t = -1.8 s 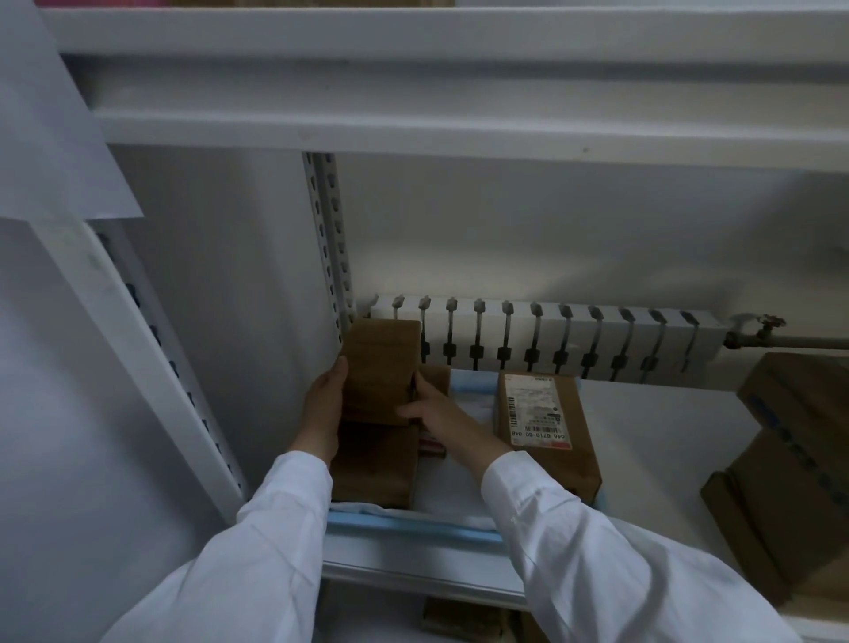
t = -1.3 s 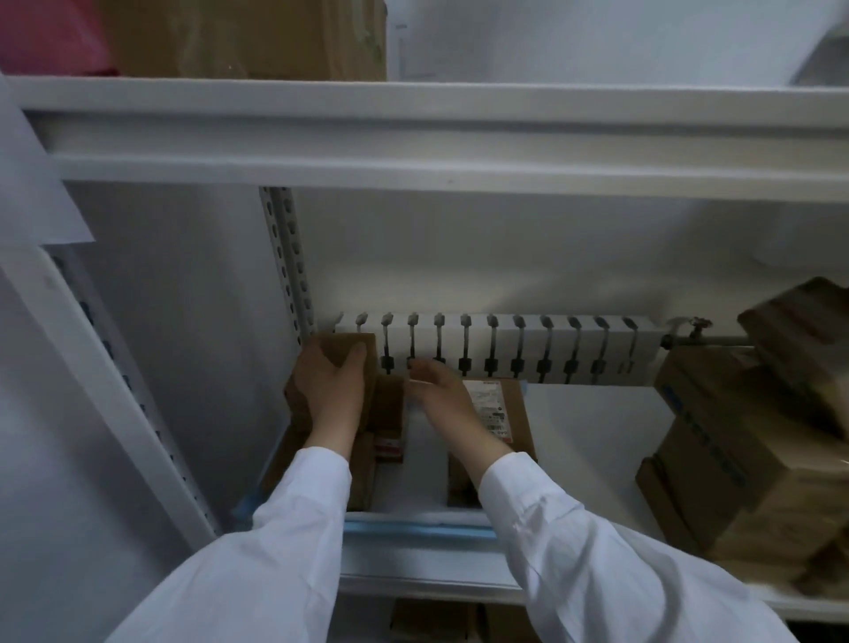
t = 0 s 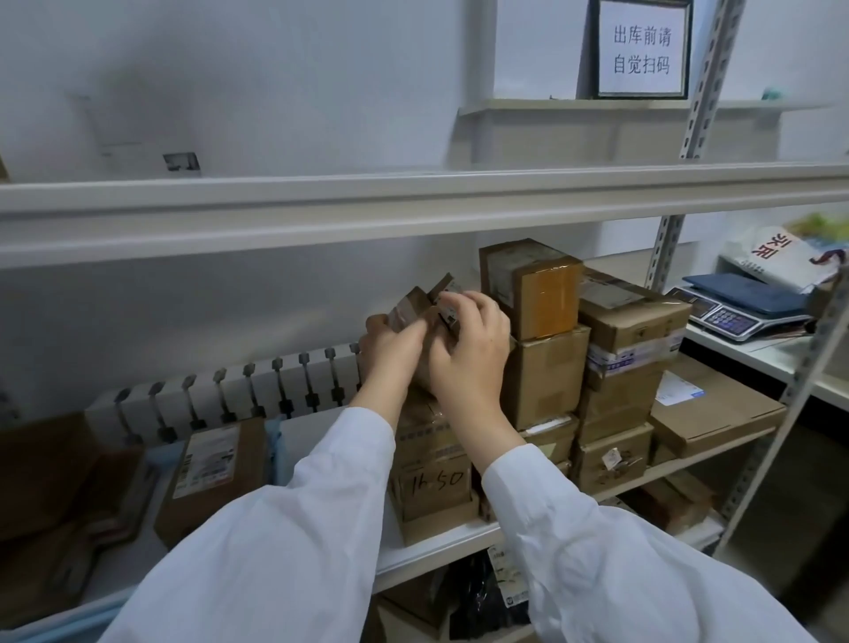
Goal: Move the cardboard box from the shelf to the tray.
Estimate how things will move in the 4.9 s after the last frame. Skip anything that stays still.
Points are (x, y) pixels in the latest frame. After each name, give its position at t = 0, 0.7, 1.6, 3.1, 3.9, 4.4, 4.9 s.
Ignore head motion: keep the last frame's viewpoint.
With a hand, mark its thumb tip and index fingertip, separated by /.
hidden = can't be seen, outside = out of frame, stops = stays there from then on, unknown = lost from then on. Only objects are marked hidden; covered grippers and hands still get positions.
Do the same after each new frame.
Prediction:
cardboard box with red-printed tape: (410, 331) (408, 336) (176, 396) outside outside outside outside
small cardboard box with white label: (446, 301) (444, 296) (177, 349) outside outside outside outside
left hand: (428, 312)/(395, 318) (427, 308)/(381, 323) (150, 385)/(171, 378) outside outside outside outside
right hand: (440, 328)/(443, 295) (449, 332)/(467, 290) (221, 329)/(222, 342) (3, 375)/outside outside outside outside

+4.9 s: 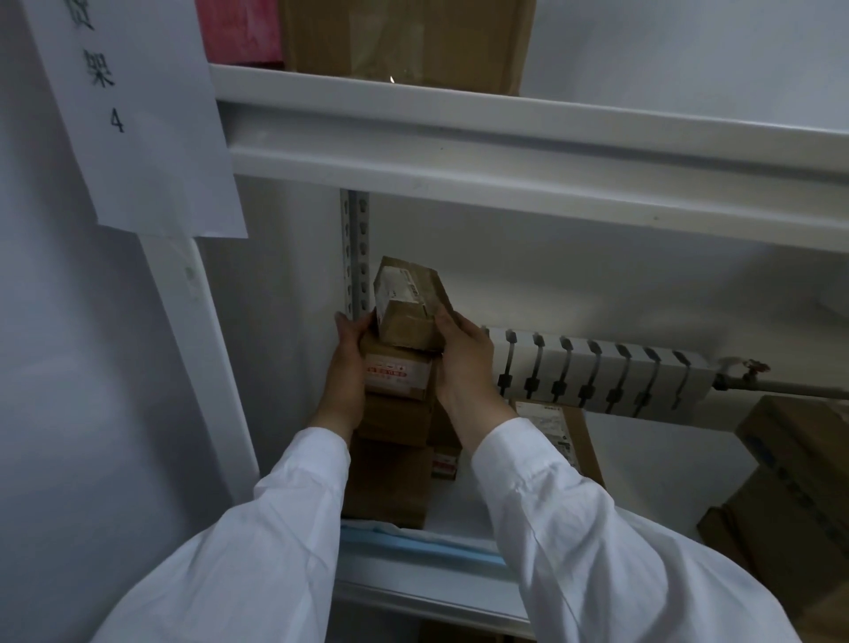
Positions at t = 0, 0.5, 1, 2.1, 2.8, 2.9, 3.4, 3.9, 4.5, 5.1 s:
cardboard box with red-printed tape: (395, 362) (378, 343) (369, 369) (372, 439) (375, 442) (375, 441) (375, 441) (357, 432) stops
small cardboard box with white label: (410, 304) (411, 279) (405, 293) (412, 343) (401, 352) stops
left hand: (341, 311)/(389, 307) (364, 330)/(331, 313) (356, 372)/(320, 369) (397, 445)/(331, 452) (375, 430)/(369, 437) (378, 430)/(360, 437) (376, 431)/(330, 450) (397, 402)/(310, 413) (689, 431)/(658, 410) outside
right hand: (434, 302)/(425, 305) (452, 295)/(437, 287) (444, 305)/(433, 297) (434, 338)/(432, 345) (395, 382)/(420, 343) (408, 380)/(421, 350) (403, 380)/(428, 338) (463, 376)/(487, 344) (798, 414)/(768, 406) outside

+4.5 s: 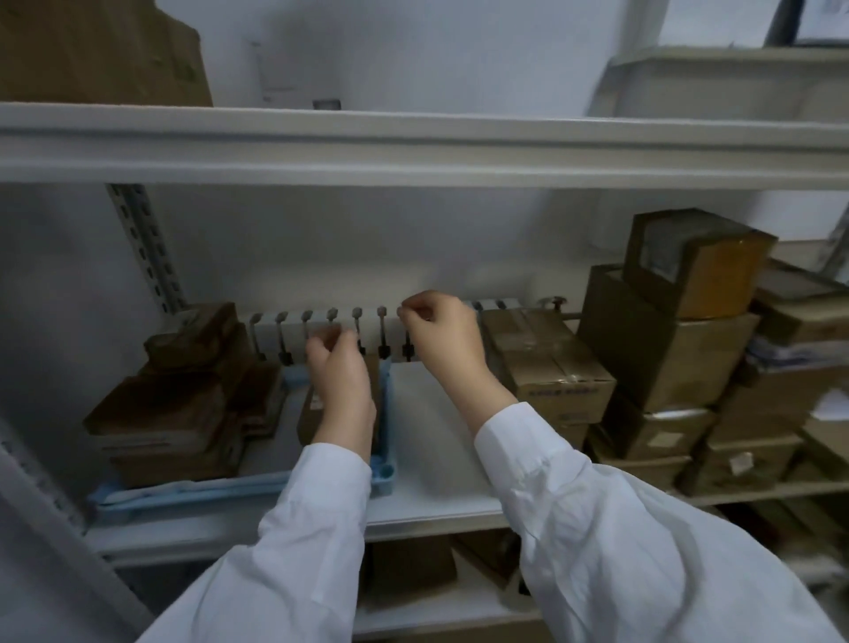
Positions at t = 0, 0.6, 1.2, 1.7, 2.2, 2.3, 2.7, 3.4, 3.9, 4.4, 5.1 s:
cardboard box with orange tape: (695, 261) (695, 261) (710, 246) (611, 240) (510, 281) (492, 289) (402, 319) (322, 350) (333, 368) (328, 370) (268, 344)
cardboard box with large shipping label: (318, 408) (318, 408) (318, 408) (318, 408) (318, 408) (318, 408) (318, 408) (318, 408) (318, 408) (318, 408) (335, 403)
left hand: (348, 335)/(340, 327) (489, 305)/(493, 301) (568, 285)/(577, 283) (588, 249)/(587, 256) (489, 265)/(492, 281) (466, 274)/(468, 287) (374, 304)/(380, 318) (313, 334)/(311, 347) (323, 351)/(321, 359) (299, 350)/(315, 367) (266, 341)/(239, 337)
right hand: (402, 306)/(398, 307) (535, 284)/(532, 276) (668, 275)/(764, 219) (603, 283)/(658, 212) (513, 317)/(523, 259) (503, 286)/(512, 251) (404, 310)/(423, 308) (333, 336)/(346, 339) (351, 354)/(354, 365) (347, 353)/(352, 370) (325, 351)/(329, 364)

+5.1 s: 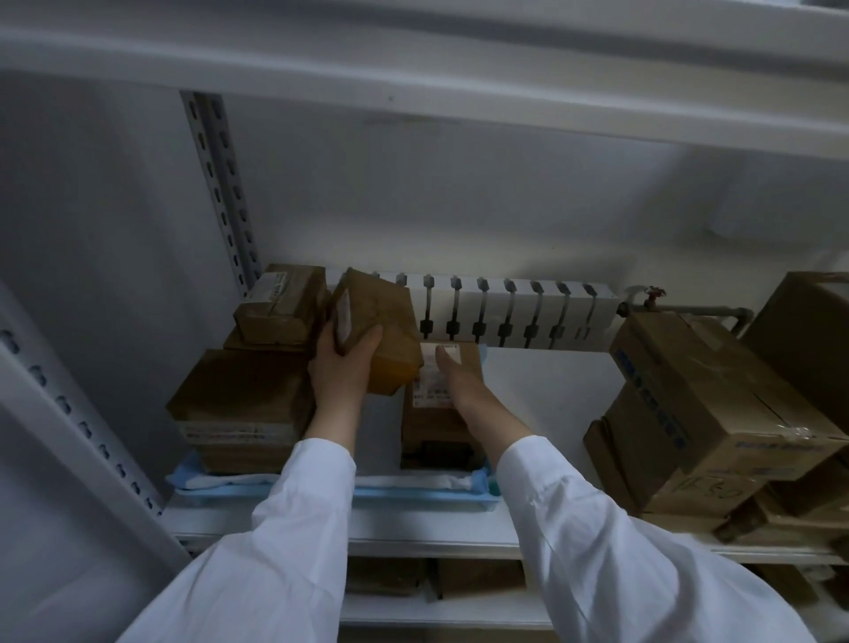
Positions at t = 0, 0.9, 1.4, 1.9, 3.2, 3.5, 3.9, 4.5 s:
cardboard box with orange tape: (375, 329) (382, 346) (379, 347) (386, 349) (392, 365) (389, 367) stops
cardboard box with large shipping label: (439, 402) (448, 389) (450, 386) (459, 380) (463, 360) (460, 364) (459, 369) (461, 374)
left hand: (375, 325)/(335, 313) (389, 345)/(361, 327) (381, 342)/(359, 332) (397, 351)/(373, 331) (410, 386)/(398, 362) (401, 386)/(395, 367) (420, 386)/(407, 365) (431, 379)/(422, 356)
right hand: (436, 341)/(431, 353) (391, 421)/(462, 371) (402, 414)/(465, 369) (414, 408)/(474, 367) (414, 397)/(476, 348) (410, 404)/(474, 353) (436, 422)/(467, 360) (445, 410)/(467, 347)

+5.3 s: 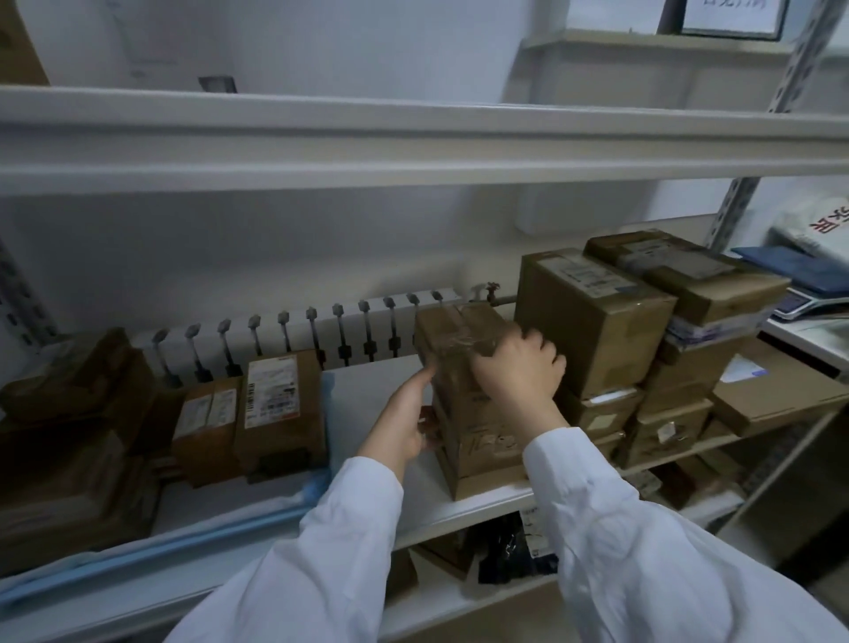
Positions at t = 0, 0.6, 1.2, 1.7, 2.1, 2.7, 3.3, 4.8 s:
taped cardboard box with blue print: (464, 351) (424, 346) (385, 362) (295, 358) (213, 386) (194, 383) (176, 394) (165, 397)
labeled cardboard box marked 11-50: (483, 437) (483, 437) (477, 408) (404, 362) (326, 364) (286, 361) (269, 363) (261, 364)
left hand: (441, 360)/(443, 392) (395, 347)/(402, 355) (354, 372)/(361, 374) (259, 376)/(256, 376) (160, 388)/(170, 391) (129, 387)/(140, 422) (171, 404)/(192, 413) (212, 399)/(230, 407)
right hand: (478, 348)/(508, 334) (499, 332)/(499, 329) (445, 409)/(504, 370) (376, 381)/(435, 332) (292, 377)/(360, 334) (235, 366)/(312, 328) (204, 369)/(293, 324) (252, 352)/(309, 317)

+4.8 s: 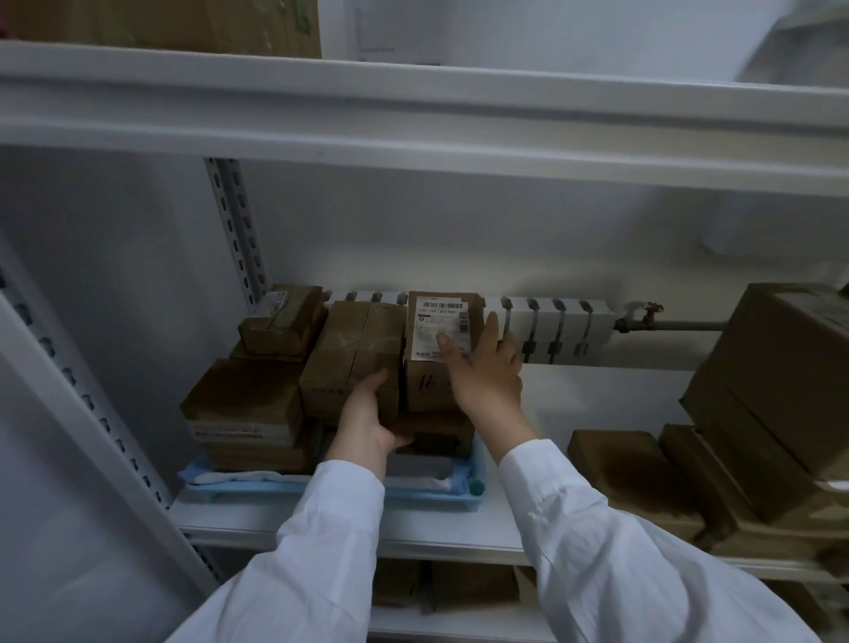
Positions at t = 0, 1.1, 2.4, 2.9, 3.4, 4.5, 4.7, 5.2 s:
taped cardboard box with blue print: (356, 358) (362, 387) stops
flat cardboard box with dark stain: (633, 480) (645, 488) (611, 349) (446, 303) (342, 307) (353, 338) (352, 340) (365, 343)
left hand: (394, 369)/(401, 380) (597, 443)/(594, 453) (572, 372)/(551, 359) (396, 319)/(378, 312) (295, 310)/(284, 325) (313, 344)/(301, 338) (309, 338)/(299, 332) (350, 298)/(367, 298)
right hand: (442, 334)/(493, 310) (624, 425)/(645, 432) (647, 354)/(633, 363) (487, 309)/(482, 304) (355, 339)/(376, 287) (371, 363)/(383, 321) (370, 356)/(385, 315) (405, 328)/(421, 301)

